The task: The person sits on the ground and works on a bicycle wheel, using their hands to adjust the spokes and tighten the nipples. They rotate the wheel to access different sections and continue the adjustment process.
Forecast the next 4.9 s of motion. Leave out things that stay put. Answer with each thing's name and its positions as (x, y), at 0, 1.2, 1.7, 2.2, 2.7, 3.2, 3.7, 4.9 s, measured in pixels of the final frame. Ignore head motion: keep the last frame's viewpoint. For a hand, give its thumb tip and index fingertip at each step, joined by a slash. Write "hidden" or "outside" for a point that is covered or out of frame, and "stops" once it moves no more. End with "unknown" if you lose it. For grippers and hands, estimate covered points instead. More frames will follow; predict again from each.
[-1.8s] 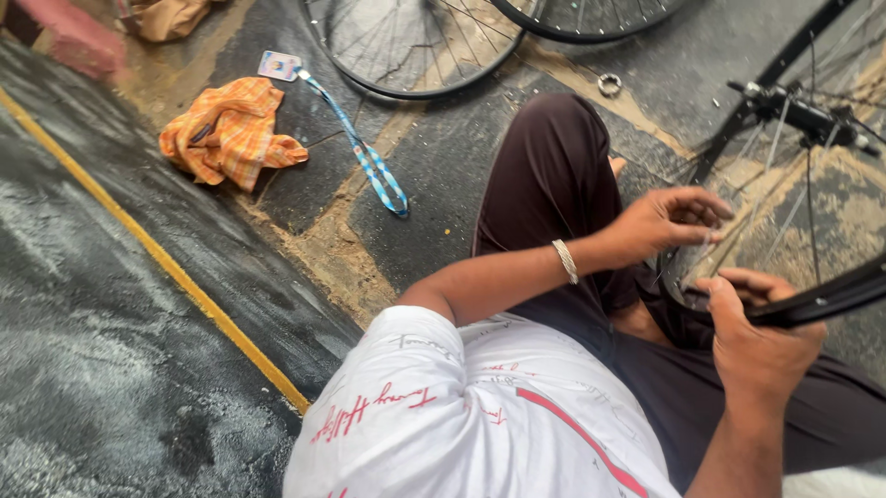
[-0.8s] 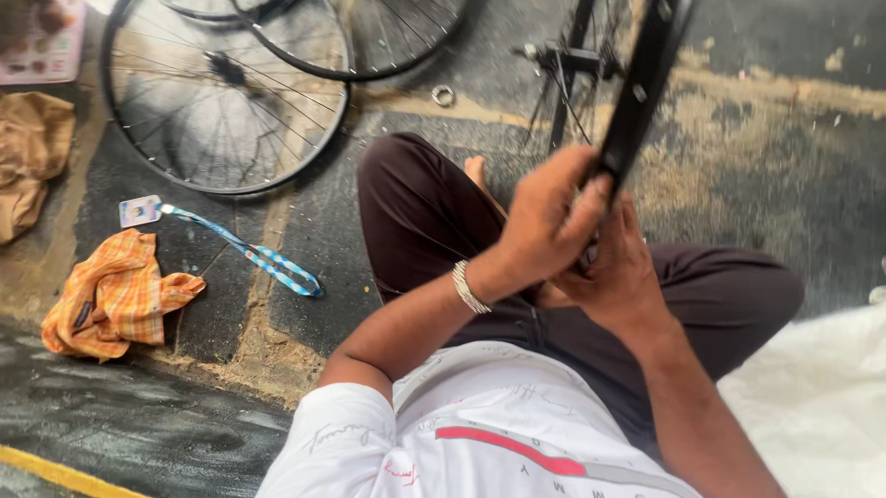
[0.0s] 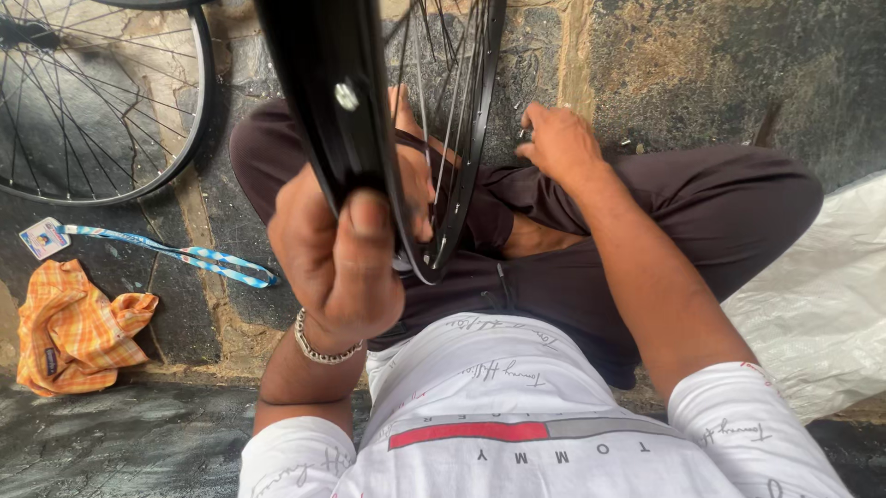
black bicycle wheel with loose spokes: (395, 83) (389, 51) (373, 84) (353, 104) (361, 116) (439, 81) (455, 104) (423, 76)
left hand: (371, 195)/(416, 170) (452, 220)/(453, 180) (449, 221)/(448, 172) (494, 239)/(501, 215) (498, 256)/(513, 210) (494, 228)/(509, 208) (480, 244)/(501, 239) (507, 216)/(521, 194)
right hand: (522, 152)/(531, 127) (512, 120)/(524, 94) (540, 107)/(534, 104) (592, 169)/(584, 168) (570, 187)/(564, 175) (578, 217)/(566, 183) (541, 263)/(562, 265) (524, 269)/(536, 265)

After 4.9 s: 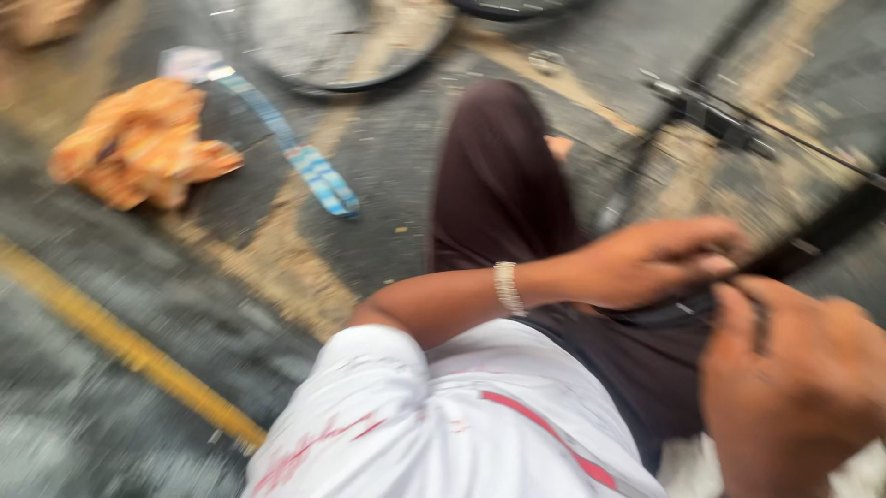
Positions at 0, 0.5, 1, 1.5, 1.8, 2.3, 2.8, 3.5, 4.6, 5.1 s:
black bicycle wheel with loose spokes: (741, 145) (687, 157) (695, 151) (696, 146) (701, 148) (703, 143) (705, 143) (683, 155) stops
left hand: (721, 267)/(731, 261) (716, 264)/(725, 289) (724, 266)/(762, 261) (725, 263)/(756, 267) (731, 260)/(770, 250) (733, 254)/(768, 242) (743, 251)/(776, 241) (724, 270)/(747, 296) (705, 267)/(742, 277) (713, 266)/(716, 281)
right hand: (730, 306)/(750, 307) (732, 308)/(739, 298) (733, 304)/(753, 293) (739, 305)/(761, 291) (752, 301)/(765, 291) (752, 306)/(762, 291) (759, 305)/(766, 289) (686, 323)/(696, 311) (611, 357)/(610, 340) (678, 328)/(676, 331)

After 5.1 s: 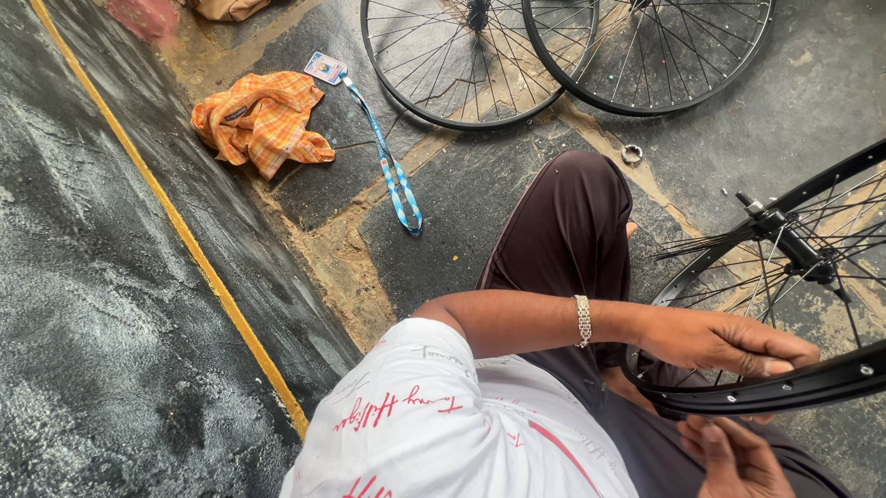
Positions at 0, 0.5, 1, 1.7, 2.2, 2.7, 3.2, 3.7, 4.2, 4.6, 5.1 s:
black bicycle wheel with loose spokes: (786, 256) (788, 257) (784, 248) (782, 258) (787, 259) (816, 269) (844, 301) (838, 303) (840, 295) (799, 256) (774, 254)
small silver spoke nipple: hidden hidden hidden hidden hidden hidden (793, 450) (753, 416) hidden hidden hidden
left hand: (781, 369)/(777, 387) (768, 373)/(812, 373) (800, 375)/(844, 374) (731, 371)/(771, 367) (763, 384)/(786, 378) (789, 393)/(802, 408) (775, 385)/(760, 397) (764, 389)/(736, 385) (765, 393)/(750, 396) (783, 392)/(785, 407) (773, 393)/(766, 404)
right hand: (713, 424)/(708, 428) (718, 422)/(716, 426) (747, 428)/(743, 426) (756, 430)/(752, 432) (800, 448)/(794, 435) (844, 471)/(845, 458) (792, 450)/(803, 448) (743, 423)/(767, 432) (748, 423)/(769, 435) (767, 454)/(783, 452) (764, 439)/(779, 439)

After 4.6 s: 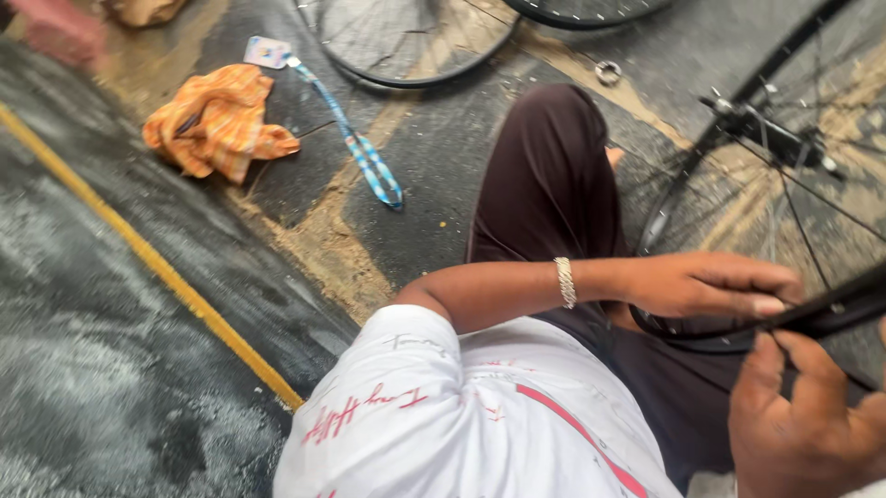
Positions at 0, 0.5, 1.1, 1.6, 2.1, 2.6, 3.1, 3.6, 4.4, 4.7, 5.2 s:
black bicycle wheel with loose spokes: (775, 159) (750, 163) (757, 164) (744, 170) stops
left hand: (776, 312)/(783, 325) (767, 314)/(764, 324) (775, 303)/(771, 323) (761, 324)/(792, 338) (775, 309)/(811, 323) (788, 312)/(808, 334) (771, 304)/(764, 320) (771, 314)/(817, 323) (786, 306)/(809, 326) (775, 300)/(820, 307) (788, 296)/(821, 311)
right hand: (773, 376)/(788, 371) (771, 359)/(787, 356) (778, 355)/(790, 349) (783, 356)/(799, 345) (797, 352)/(810, 347) (796, 354)/(809, 350) (782, 354)/(807, 354) (795, 358)/(816, 349) (791, 345)/(811, 341) (789, 344)/(809, 341) (777, 340)/(793, 339)

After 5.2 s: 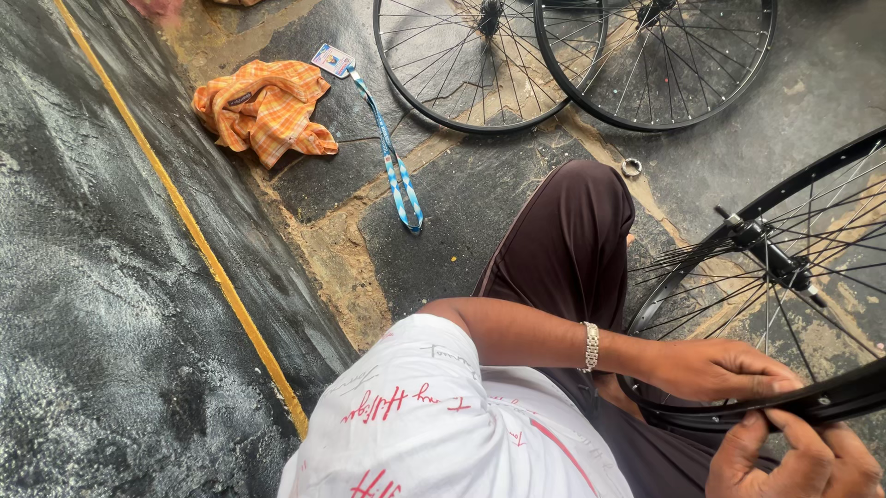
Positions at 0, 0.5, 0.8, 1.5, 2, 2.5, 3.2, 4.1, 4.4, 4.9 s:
black bicycle wheel with loose spokes: (770, 266) (773, 265) (773, 260) (767, 262) (802, 278) (845, 301) (837, 309) (834, 314) (837, 316) (840, 325)
left hand: (781, 389)/(805, 410) (770, 393)/(793, 403) (784, 388)/(804, 408) (774, 387)/(798, 400) (799, 400)/(815, 410) (761, 316)/(765, 291) (707, 284)/(687, 278) (757, 368)/(768, 360) (720, 316)/(735, 308) (740, 266)/(730, 265)
right hand: (770, 425)/(786, 426) (771, 432)/(785, 434) (769, 430)/(788, 435) (643, 394)/(719, 403) (624, 388)/(625, 409) (701, 388)/(704, 404) (733, 387)/(719, 396) (741, 388)/(739, 381) (728, 390)/(730, 382) (718, 383)/(719, 378)

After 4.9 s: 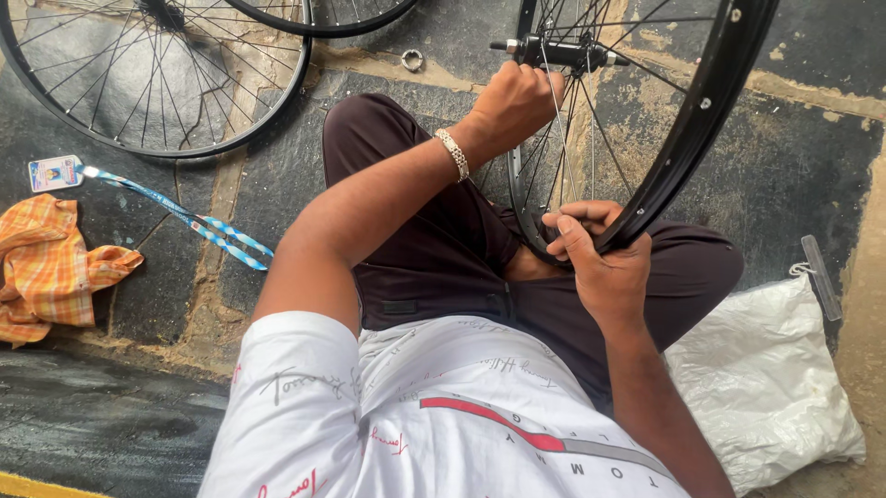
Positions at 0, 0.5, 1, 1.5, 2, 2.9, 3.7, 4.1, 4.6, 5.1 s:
black bicycle wheel with loose spokes: (609, 90) (601, 99) (606, 100) (602, 90) (615, 88) (720, 13) (734, 32) (738, 30) (737, 29) (722, 45)
left hand: (538, 84)/(529, 90) (515, 100)/(505, 113) (531, 130)/(531, 119) (588, 163)/(600, 140) (621, 164)/(608, 153) (760, 151)/(702, 184) (706, 161)/(668, 177) (699, 171)/(671, 182) (722, 191)/(681, 204) (708, 195)/(684, 209)
right hand: (567, 218)/(566, 212) (586, 202)/(586, 194) (591, 200)/(592, 192) (584, 204)/(584, 211) (559, 261)/(594, 218) (593, 215)/(598, 216) (609, 185)/(613, 178) (610, 190)/(616, 185) (595, 188)/(602, 186) (603, 180)/(600, 168)

